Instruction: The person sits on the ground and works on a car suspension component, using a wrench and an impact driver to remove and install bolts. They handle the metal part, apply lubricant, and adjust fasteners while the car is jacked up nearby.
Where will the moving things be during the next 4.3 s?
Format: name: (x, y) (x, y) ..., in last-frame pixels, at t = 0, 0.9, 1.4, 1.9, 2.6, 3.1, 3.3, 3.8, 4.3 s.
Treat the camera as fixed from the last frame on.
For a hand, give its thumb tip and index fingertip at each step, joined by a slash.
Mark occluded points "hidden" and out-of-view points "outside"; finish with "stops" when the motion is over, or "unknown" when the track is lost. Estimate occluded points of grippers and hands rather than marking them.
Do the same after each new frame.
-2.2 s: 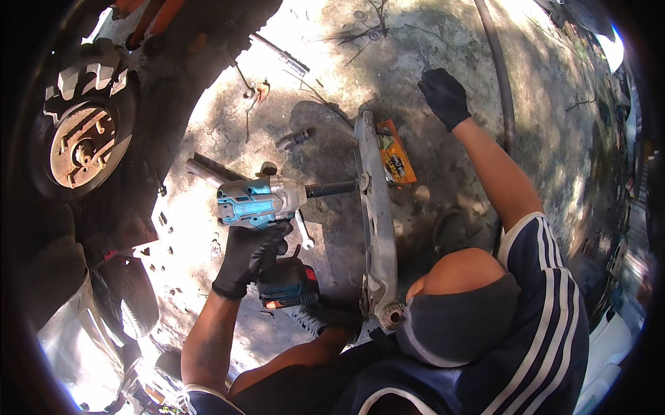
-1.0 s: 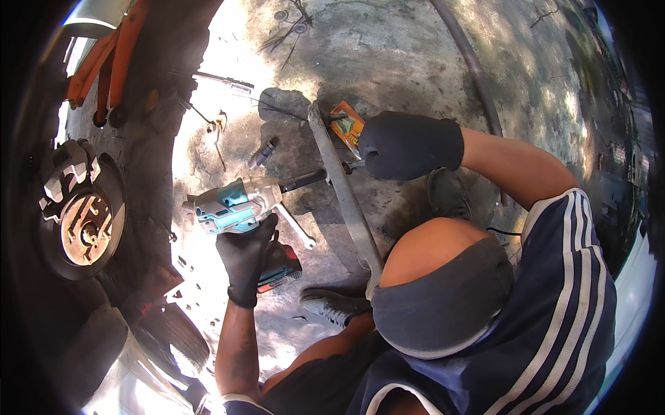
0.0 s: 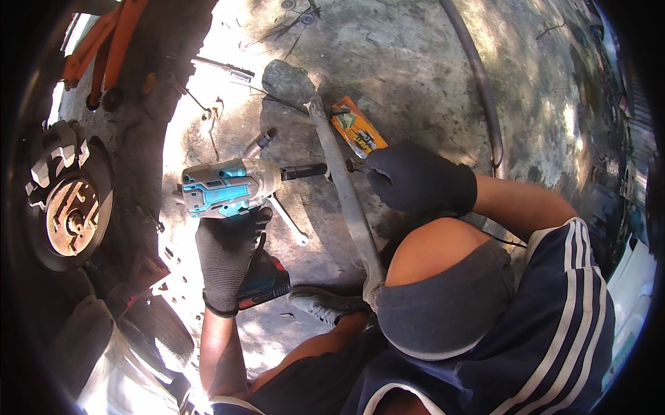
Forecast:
teal cordless impact wrench: (229, 188) (231, 181) (236, 183) (239, 180) (242, 179) stops
gray metal control arm: (347, 195) (347, 195) (357, 202) (358, 201) (363, 204) stops
left hand: (264, 217)/(253, 210) (271, 218)/(257, 214) (269, 201)/(249, 182) (265, 204)/(238, 178) (265, 205)/(238, 179) (267, 202)/(241, 177) (262, 202)/(242, 177) (269, 201)/(243, 175) (252, 195)/(243, 175)

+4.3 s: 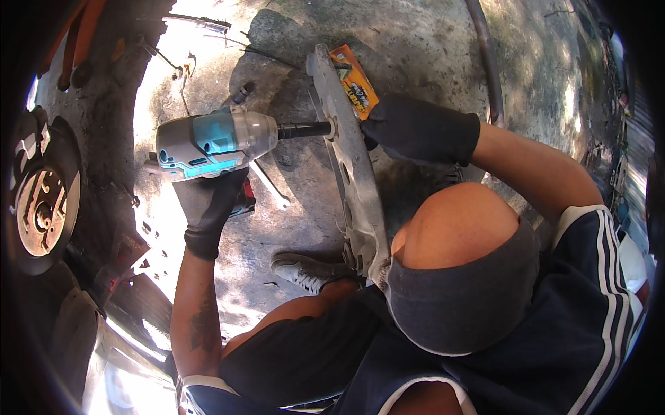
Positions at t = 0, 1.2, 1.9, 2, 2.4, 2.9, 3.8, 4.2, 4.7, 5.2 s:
teal cordless impact wrench: (216, 143) (197, 156) (204, 152) (204, 153) (209, 151) (209, 147) (211, 159) (218, 154) (222, 154) (227, 155)
gray metal control arm: (354, 167) (334, 146) (340, 153) (340, 154) (345, 156) (347, 164) (352, 168) (354, 166) (359, 166) (361, 165)
left hand: (225, 158)/(216, 135) (189, 158)/(204, 140) (201, 159)/(209, 146) (202, 159)/(209, 145) (219, 165)/(215, 142) (243, 178)/(215, 156) (245, 181)/(231, 169) (238, 166)/(228, 150) (253, 175)/(228, 150) (247, 173)/(222, 142)
right hand: (366, 136)/(374, 137) (376, 139)/(378, 135) (359, 145)/(374, 144) (358, 145)/(374, 145) (357, 136)/(379, 147) (357, 137)/(383, 147) (367, 136)/(378, 146) (372, 141)/(383, 145) stops

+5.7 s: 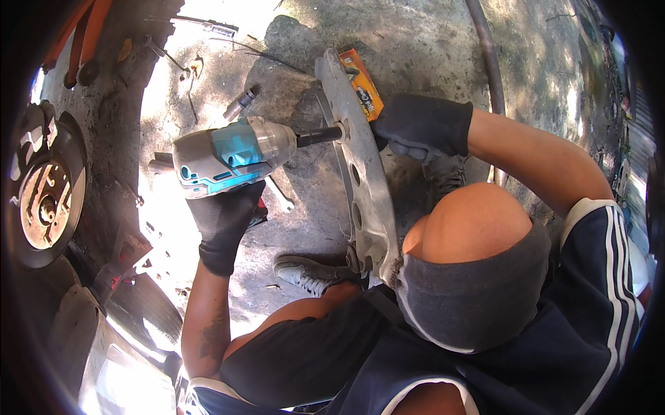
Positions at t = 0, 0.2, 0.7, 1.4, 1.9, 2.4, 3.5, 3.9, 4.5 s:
teal cordless impact wrench: (233, 156) (233, 156) (233, 156) (234, 156) (236, 155) (235, 155) (230, 168) (237, 173) (226, 178)
right hand: (376, 127)/(393, 147) (376, 128)/(393, 145) (372, 126)/(388, 147) (366, 107)/(388, 138) (367, 112)/(390, 137) (368, 113)/(391, 138) (392, 84)/(399, 97) (404, 79)/(409, 74) (374, 86)/(372, 74)

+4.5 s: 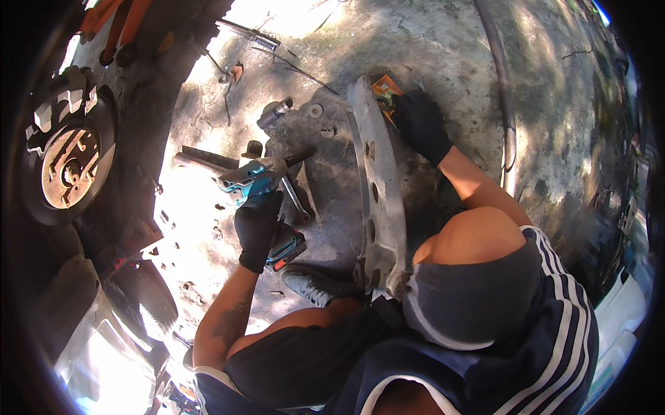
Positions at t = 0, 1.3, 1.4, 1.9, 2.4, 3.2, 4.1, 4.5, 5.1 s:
teal cordless impact wrench: (253, 181) (238, 173) (240, 173) (235, 173) (226, 185) stops
long link bolt with bushings: (387, 99) (408, 105) (408, 104) (387, 73) (336, 218) (327, 227) (324, 236) (323, 212) (360, 120)
left hand: (282, 197)/(275, 199) (257, 189)/(261, 195) (257, 189)/(262, 195) (249, 194)/(242, 196) (325, 225)/(314, 173) (338, 243)/(329, 235) (322, 236)/(322, 227) (328, 223)/(324, 216) (297, 182)/(297, 172)
right hand: (398, 113)/(397, 102) (422, 114)/(421, 106) (423, 112)/(423, 104) (415, 90)/(409, 94) (370, 187)/(372, 192) (365, 221)/(366, 203) (357, 220)/(349, 205) (366, 199)/(349, 183) (384, 126)/(383, 94)

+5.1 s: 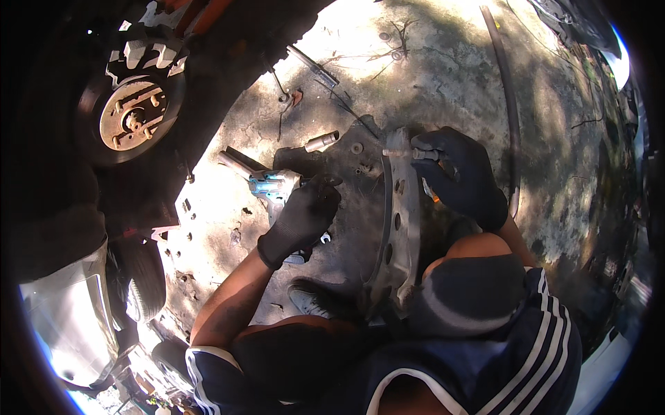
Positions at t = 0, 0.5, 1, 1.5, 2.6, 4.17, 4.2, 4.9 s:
long link bolt with bushings: (412, 154) (415, 147) (389, 150) (270, 52) (299, 84) (271, 122) (276, 134) (288, 151)
left hand: (335, 200)/(337, 193) (317, 188)/(322, 168) (323, 190)/(324, 166) (232, 75)/(239, 64) (276, 125)/(274, 86) (264, 146)/(257, 146) (269, 150)/(262, 152) (283, 161)/(277, 168)
right hand: (419, 166)/(422, 143) (418, 161)/(423, 139) (405, 161)/(409, 150) (291, 85)/(287, 39) (359, 61)/(337, 37) (391, 117)/(398, 113) (412, 135)/(416, 128) (411, 189)/(396, 195)

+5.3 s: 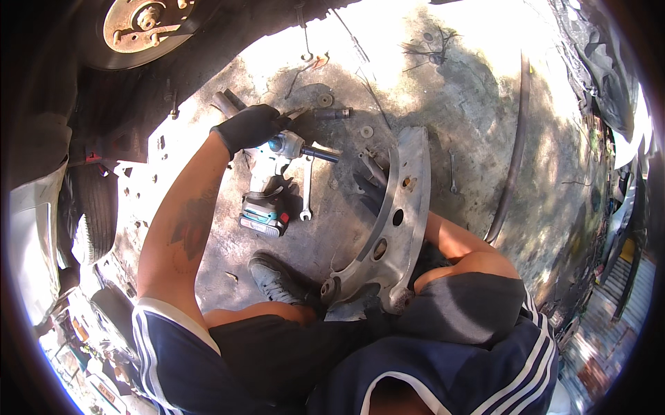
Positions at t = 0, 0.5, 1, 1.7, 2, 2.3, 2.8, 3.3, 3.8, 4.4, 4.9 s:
gray metal control arm: (406, 218) (406, 218) (406, 218) (401, 227) (398, 225) (419, 220) (440, 155) (438, 152) (438, 152) hidden hidden
long link bolt with bushings: (294, 114) (293, 114) (293, 111) (210, 151) (227, 150) (217, 161) (208, 175) hidden hidden hidden hidden
left hand: (284, 122)/(273, 129) (286, 123)/(278, 129) (289, 120)/(275, 128) (215, 165)/(213, 168) (230, 160)/(227, 169) (218, 177)/(217, 180) (212, 182)/(209, 190) (344, 137)/(335, 127) (168, 282)/(147, 261) unknown
right hand: (387, 171)/(369, 164) (403, 181)/(393, 172) (466, 177)/(475, 145) (423, 223)/(399, 203) (420, 226)/(404, 217) (458, 198)/(446, 187) (473, 151)/(466, 141) (493, 129)/(498, 108) (535, 338)/(531, 334) (572, 340)/(571, 329) unknown

